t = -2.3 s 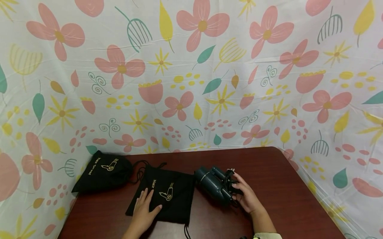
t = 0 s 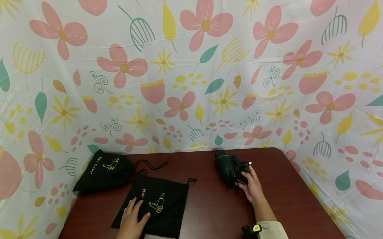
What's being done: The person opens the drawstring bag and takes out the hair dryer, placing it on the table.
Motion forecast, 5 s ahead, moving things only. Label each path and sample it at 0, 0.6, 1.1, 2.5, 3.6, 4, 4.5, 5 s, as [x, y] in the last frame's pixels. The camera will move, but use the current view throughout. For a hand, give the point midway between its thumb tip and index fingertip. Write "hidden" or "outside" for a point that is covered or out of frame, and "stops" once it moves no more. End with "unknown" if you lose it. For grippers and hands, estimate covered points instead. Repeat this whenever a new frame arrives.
flat black drawstring bag: [153, 205] [148, 209] [144, 211] [136, 213] [126, 214] [121, 213] [117, 213] [112, 214]
dark teal folded hair dryer: [230, 169] [231, 166] [232, 164] [232, 160] [233, 160] [233, 160] [235, 160] [237, 160]
left hand: [153, 207] [147, 210] [143, 213] [133, 216] [122, 218] [119, 215] [116, 216] [113, 215]

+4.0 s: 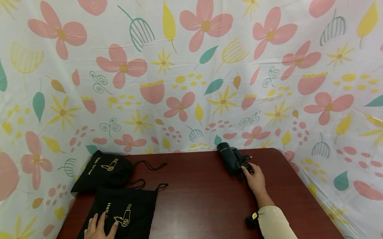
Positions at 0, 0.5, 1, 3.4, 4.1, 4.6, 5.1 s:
flat black drawstring bag: [120, 214] [117, 214] [111, 215] [98, 214] stops
left hand: [118, 216] [115, 217] [111, 216] [92, 221] [102, 198] [114, 188] [120, 178]
right hand: [252, 164] [254, 164] [256, 165] stops

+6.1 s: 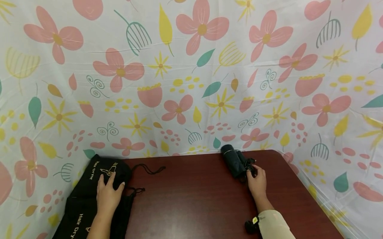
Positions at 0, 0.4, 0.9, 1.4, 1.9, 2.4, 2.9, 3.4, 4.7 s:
filled black drawstring bag: [104, 175] [104, 175] [106, 175] [109, 174] [111, 174] [114, 173] [119, 172] [125, 172] [138, 173]
left hand: [125, 178] [125, 179] [126, 178] [127, 178] [130, 177] [133, 177] [138, 176] [142, 176] [155, 181]
right hand: [257, 167] [257, 167] [257, 167] [258, 165] [258, 164] [256, 160] [250, 157] [243, 156] [224, 164]

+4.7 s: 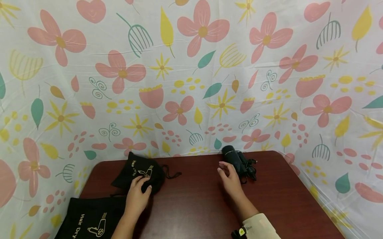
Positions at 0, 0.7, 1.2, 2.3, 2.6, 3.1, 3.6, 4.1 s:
filled black drawstring bag: [139, 173] [149, 174] [156, 175] [168, 176] [170, 176] stops
left hand: [157, 181] [165, 184] [170, 186] [178, 190] [179, 191] [178, 190] [177, 199] [181, 198]
right hand: [225, 165] [216, 170] [209, 173] [199, 185] [197, 188] [195, 192] [195, 195] [194, 195]

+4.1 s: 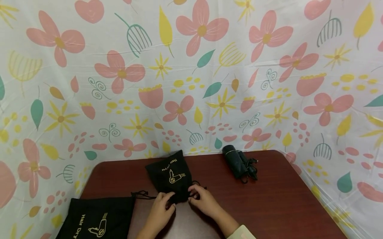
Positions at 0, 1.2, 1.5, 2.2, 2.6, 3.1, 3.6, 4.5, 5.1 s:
filled black drawstring bag: [171, 176] [178, 172] stops
left hand: [181, 198] [186, 191] [185, 190] [185, 192] [185, 193] stops

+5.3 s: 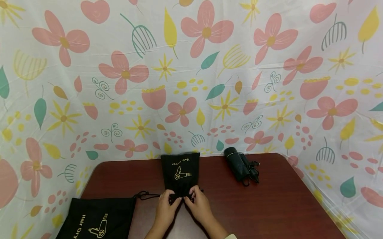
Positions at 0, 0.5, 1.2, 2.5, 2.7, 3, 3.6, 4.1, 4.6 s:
right hand: [194, 196] [194, 196] [194, 196] [197, 194] [199, 194] stops

